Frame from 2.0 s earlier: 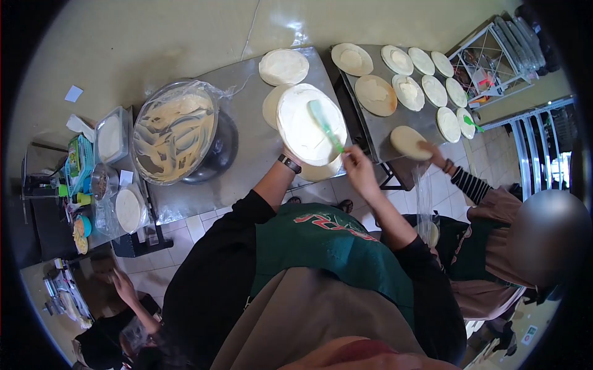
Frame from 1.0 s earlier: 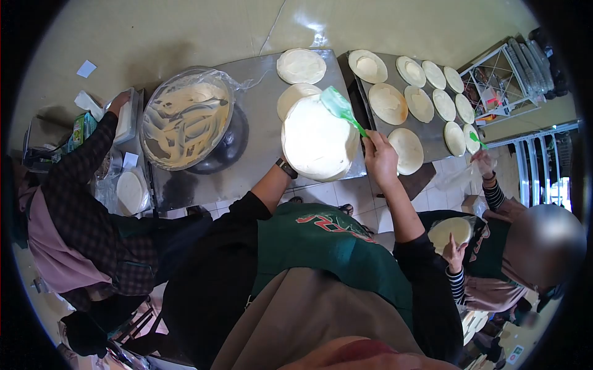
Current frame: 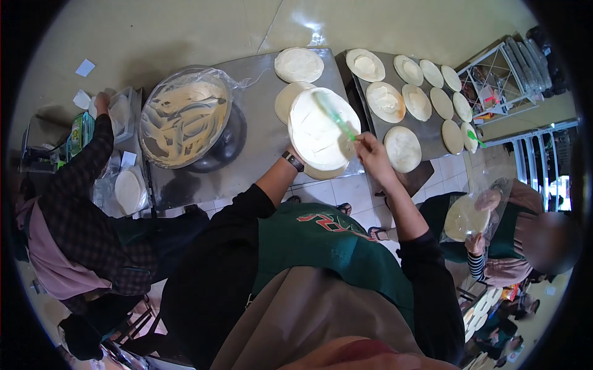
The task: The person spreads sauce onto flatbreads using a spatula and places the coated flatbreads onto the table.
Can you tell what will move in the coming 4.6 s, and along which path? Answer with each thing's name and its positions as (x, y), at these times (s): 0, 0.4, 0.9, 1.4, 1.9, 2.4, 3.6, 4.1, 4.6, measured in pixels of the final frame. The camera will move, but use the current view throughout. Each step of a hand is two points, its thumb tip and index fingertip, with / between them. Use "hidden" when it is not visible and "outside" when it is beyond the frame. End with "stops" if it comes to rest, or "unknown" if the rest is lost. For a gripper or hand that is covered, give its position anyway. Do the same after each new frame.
green spatula: (339, 121) (327, 126) (368, 112) (355, 109) (363, 117) (337, 138) (326, 166) (366, 158) (341, 133)
round flatbread with white sauce: (324, 129) (325, 134) (323, 133) (329, 134) (318, 121) (321, 123) hidden hidden (335, 134)
right hand: (356, 145)/(355, 144) (354, 148)/(351, 138) (381, 133)/(382, 129) (379, 130)/(382, 127) (382, 145)/(383, 141) (357, 160)/(356, 158) (348, 184)/(347, 184) (396, 174)/(394, 167) (371, 149)/(370, 141)

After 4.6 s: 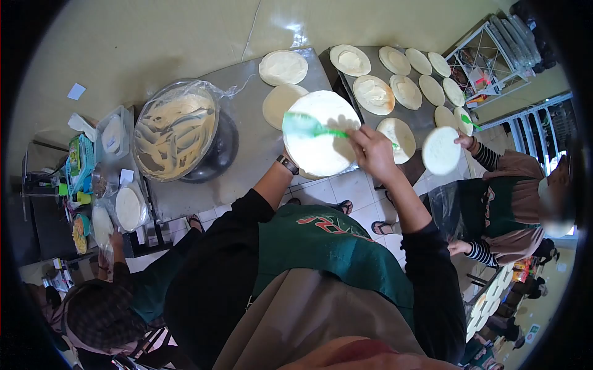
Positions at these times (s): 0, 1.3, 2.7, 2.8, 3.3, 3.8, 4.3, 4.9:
green spatula: (324, 130) (342, 140) (463, 150) (464, 159) (447, 168) (451, 159) (455, 162) (455, 152)
round flatbread with white sauce: (321, 132) (325, 131) (405, 139) (407, 137) (413, 126) (420, 129) (425, 128) (425, 128)
left hand: (294, 114)/(314, 108) (306, 118)/(329, 116) (407, 120)/(420, 124) unknown
right hand: (356, 143)/(354, 135) (354, 162)/(352, 162) (470, 155)/(469, 154) (474, 165)/(472, 165) (456, 185)/(453, 186) (457, 174)/(453, 175) (460, 175)/(456, 176) (459, 166)/(456, 165)

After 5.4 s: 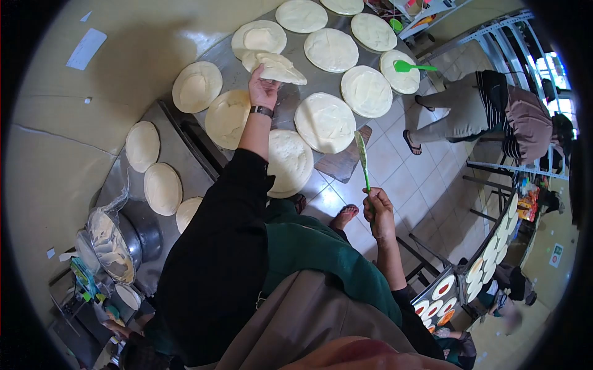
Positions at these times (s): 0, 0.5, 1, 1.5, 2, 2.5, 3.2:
green spatula: (364, 165) (315, 131) (249, 196) (246, 238) (160, 242) (162, 244) (147, 279)
round flatbread with white sauce: (274, 68) (245, 105) (237, 163) hidden hidden hidden (157, 232)
left hand: (258, 66)/(261, 62) (208, 121)/(228, 95) (207, 181)/(225, 165) unknown
right hand: (373, 192)/(366, 191) (345, 167)/(343, 164) (279, 216)/(281, 214) (287, 252)/(276, 248) (186, 258)/(181, 252) (182, 261)/(184, 259) (163, 289)/(161, 285)

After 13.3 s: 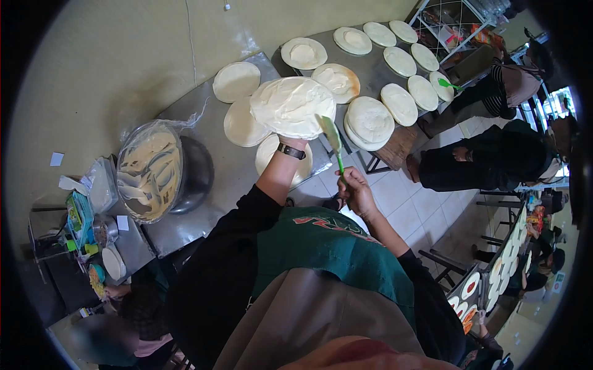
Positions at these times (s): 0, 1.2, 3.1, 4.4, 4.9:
green spatula: (336, 148) (339, 120) (414, 109) (408, 106) (391, 67)
round flatbread with white sauce: hidden hidden (359, 79) (370, 71) (370, 71)
right hand: (346, 173)/(338, 175) (364, 136)/(364, 135) (427, 123)/(425, 124) (419, 119)/(415, 120) (399, 80)/(399, 80)

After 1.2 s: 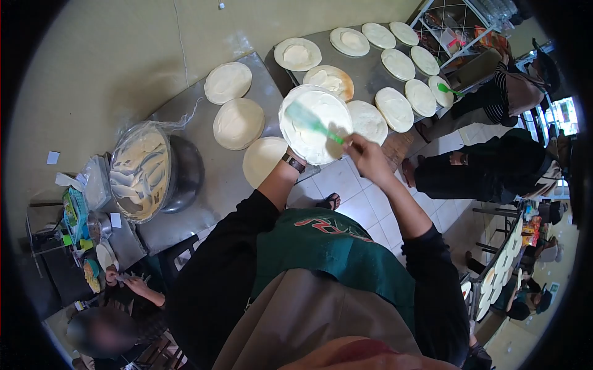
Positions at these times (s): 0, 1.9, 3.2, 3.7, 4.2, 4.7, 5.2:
green spatula: (322, 129) (408, 117) (402, 113) (388, 70) (375, 66) (373, 80) (368, 79)
round flatbread with white sauce: hidden (354, 82) (366, 74) stops
right hand: (348, 147)/(348, 145) (421, 132)/(418, 133) (412, 127)/(409, 127) (395, 84)/(395, 84) (382, 78)/(382, 77) (386, 85)/(385, 84) (375, 87)/(372, 88)

